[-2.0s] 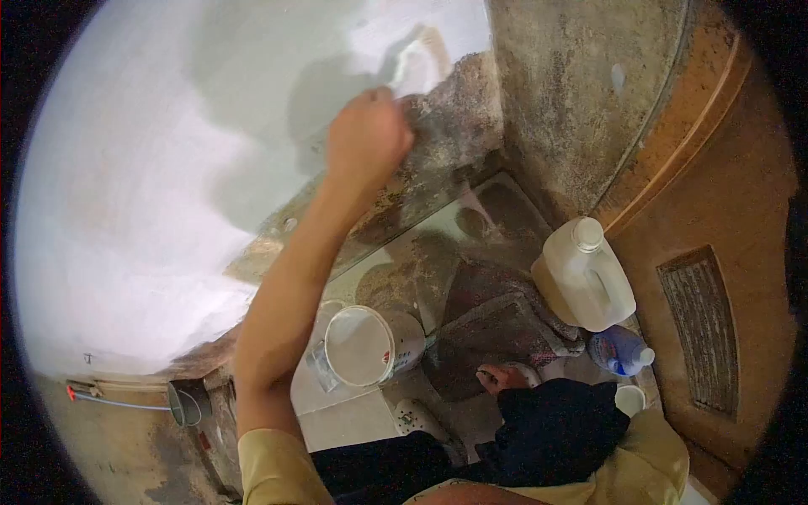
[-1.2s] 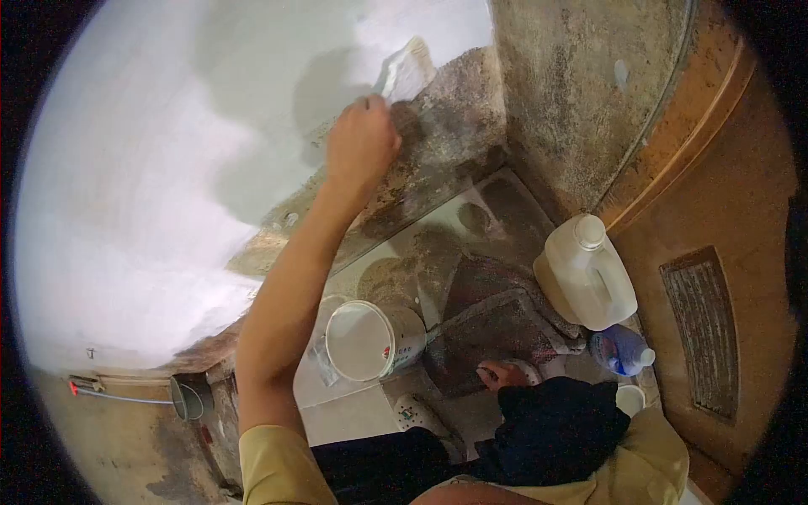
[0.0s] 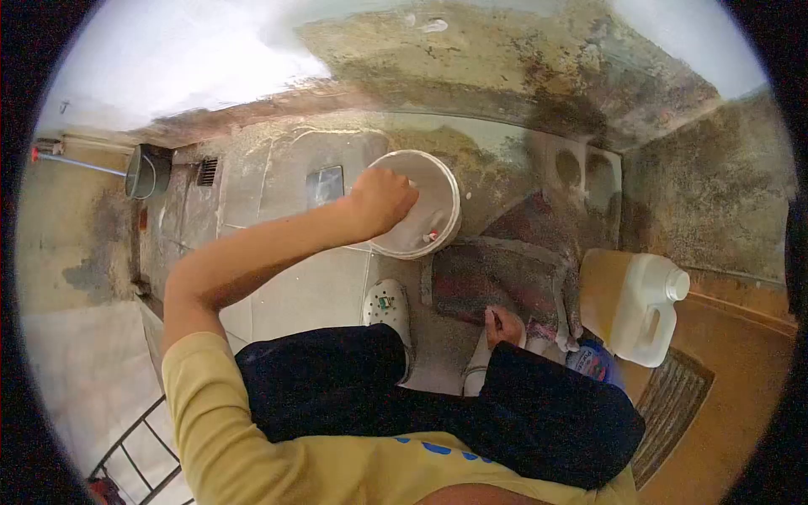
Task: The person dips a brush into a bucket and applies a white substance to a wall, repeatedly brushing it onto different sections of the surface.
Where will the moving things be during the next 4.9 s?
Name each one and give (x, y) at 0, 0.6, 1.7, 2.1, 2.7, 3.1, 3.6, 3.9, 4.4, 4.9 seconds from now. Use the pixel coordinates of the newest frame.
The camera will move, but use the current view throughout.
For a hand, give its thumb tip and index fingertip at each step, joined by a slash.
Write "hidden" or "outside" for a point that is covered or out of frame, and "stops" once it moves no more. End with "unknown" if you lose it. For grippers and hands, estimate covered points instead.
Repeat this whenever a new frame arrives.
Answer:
wide white paintbrush: (413, 192) hidden (413, 197) (408, 201) (406, 204) (401, 186) (381, 179) (374, 182) (370, 172) (385, 173)
left hand: (399, 199)/(393, 199) (407, 213)/(404, 214) (404, 214)/(399, 212) (385, 204)/(383, 201) (381, 203)/(380, 201) (362, 196)/(363, 185) (349, 176)/(349, 166) (350, 160)/(334, 167) (337, 164)/(342, 153) (365, 158)/(354, 155)

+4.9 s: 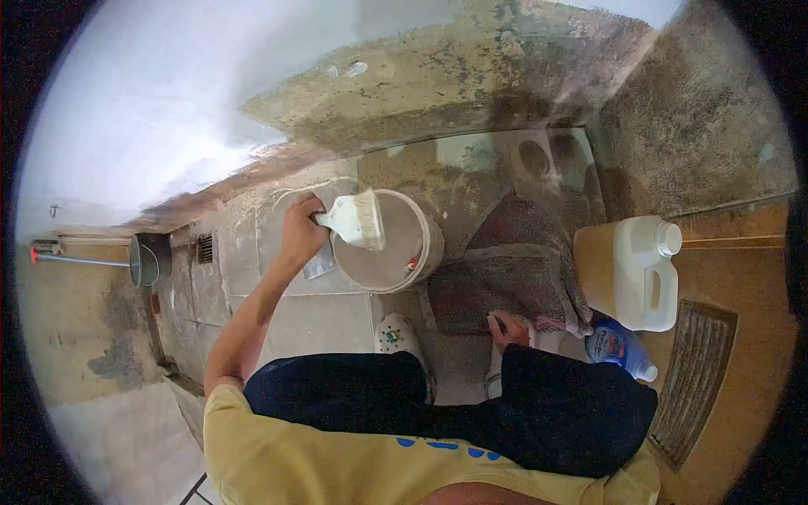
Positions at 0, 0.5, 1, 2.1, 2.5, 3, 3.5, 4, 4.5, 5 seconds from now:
wide white paintbrush: (352, 220) (382, 130) (483, 66) (481, 9) (443, 18) (458, 49) (466, 20) (441, 15) (496, 74) (510, 22)
left hand: (330, 211)/(320, 211) (384, 175)/(376, 189) (454, 102)/(440, 120) (457, 34)/(442, 44) (419, 48)/(402, 64) (439, 84)/(424, 89) (433, 53)/(423, 42) (406, 54)/(400, 43) (465, 111)/(456, 102) (485, 50)/(469, 52)

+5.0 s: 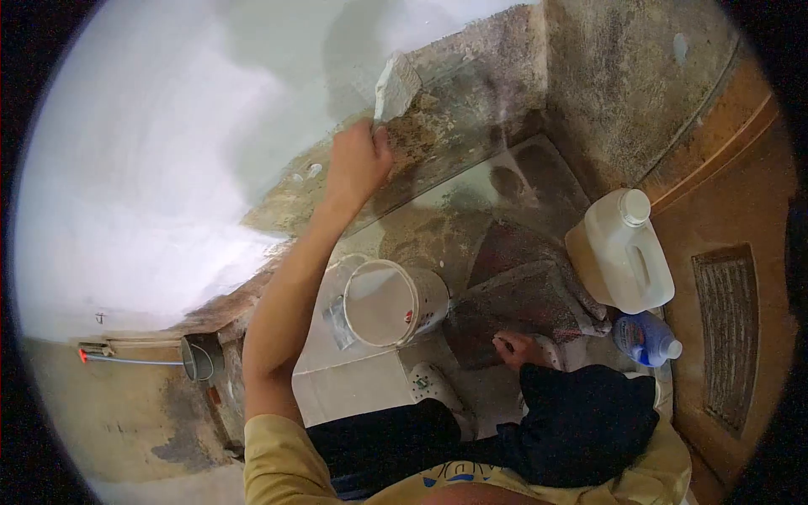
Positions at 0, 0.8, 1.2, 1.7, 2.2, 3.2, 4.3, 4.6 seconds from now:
wide white paintbrush: (393, 90) (305, 144) (372, 102) (319, 119) (354, 122) (364, 122) (395, 83) (366, 79)
left hand: (382, 125)/(374, 132) (293, 179)/(288, 190) (351, 138)/(346, 148) (302, 151)/(296, 161) (336, 156)/(329, 165) (346, 156)/(345, 173) (375, 117)/(365, 127) (348, 113)/(336, 122)

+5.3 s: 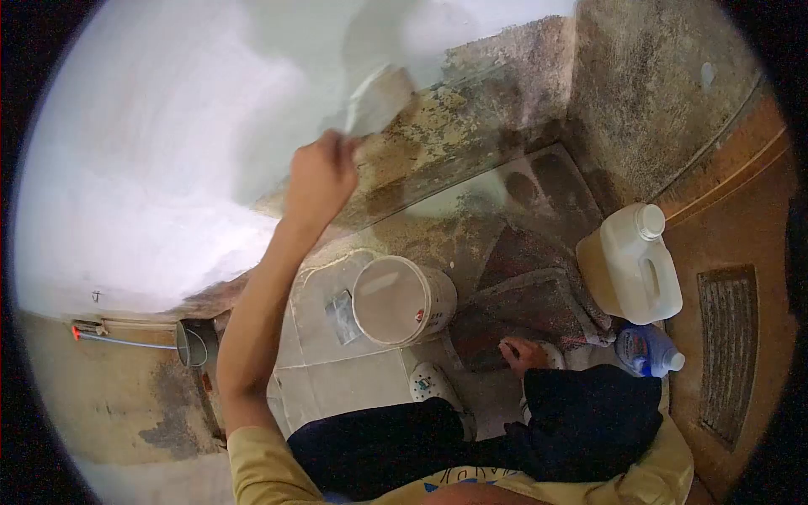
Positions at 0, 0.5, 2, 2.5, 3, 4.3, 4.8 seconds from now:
wide white paintbrush: (375, 102) (358, 86) (329, 146) (378, 84) (270, 174) (337, 268) (395, 300)
left hand: (351, 139)/(341, 150) (337, 117)/(326, 128) (313, 178)/(309, 186) (354, 114)/(342, 123) (253, 211)/(254, 217) (306, 283)/(302, 282) (379, 304)/(379, 298)

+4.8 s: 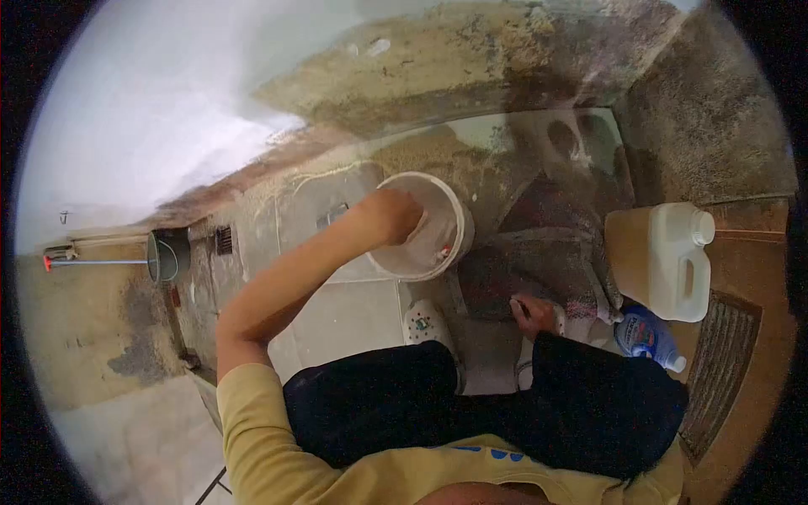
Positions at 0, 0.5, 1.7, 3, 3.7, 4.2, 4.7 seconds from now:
wide white paintbrush: (418, 227) hidden (398, 229) (390, 177) (464, 100) outside outside
left hand: (398, 230)/(399, 222) (420, 231)/(417, 229) (375, 239)/(361, 229) (370, 206)/(363, 203) (442, 154)/(433, 151) (648, 21)/(613, 10) outside/(610, 5)
right hand: (513, 304)/(516, 293) (514, 302)/(516, 294) (513, 302)/(516, 293) (514, 302)/(515, 294) (525, 298)/(526, 292) (534, 218)/(542, 208) (543, 186)/(546, 179)

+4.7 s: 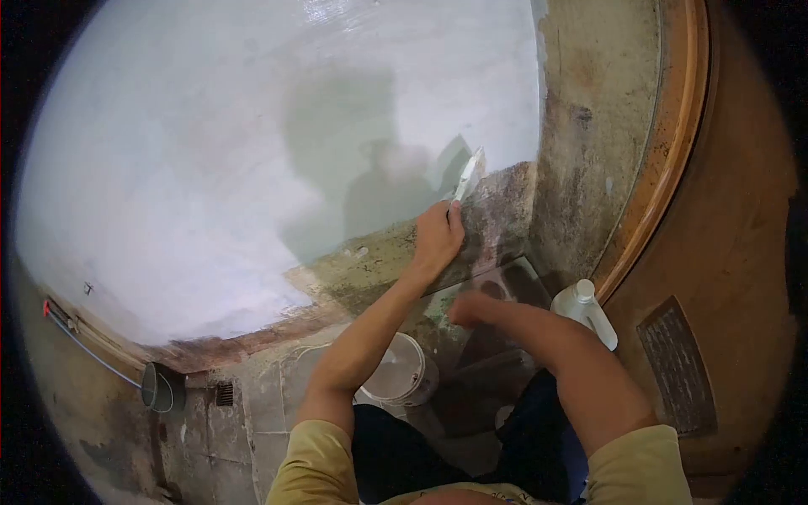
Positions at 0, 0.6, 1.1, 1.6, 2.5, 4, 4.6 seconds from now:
wide white paintbrush: (467, 178) (485, 165) (487, 155) (493, 165) (454, 149) (471, 152) (509, 144)
left hand: (458, 203)/(456, 210) (480, 191)/(472, 186) (487, 178)/(480, 181) (489, 188)/(480, 187) (440, 164)/(425, 167) (471, 174)/(469, 184) (498, 160)/(486, 163)
right hand: (468, 320)/(470, 315) (466, 322)/(457, 320) (471, 322)/(461, 320) (469, 326)/(457, 324) (464, 324)/(457, 321) (455, 330)/(453, 328) (457, 337)/(450, 334)

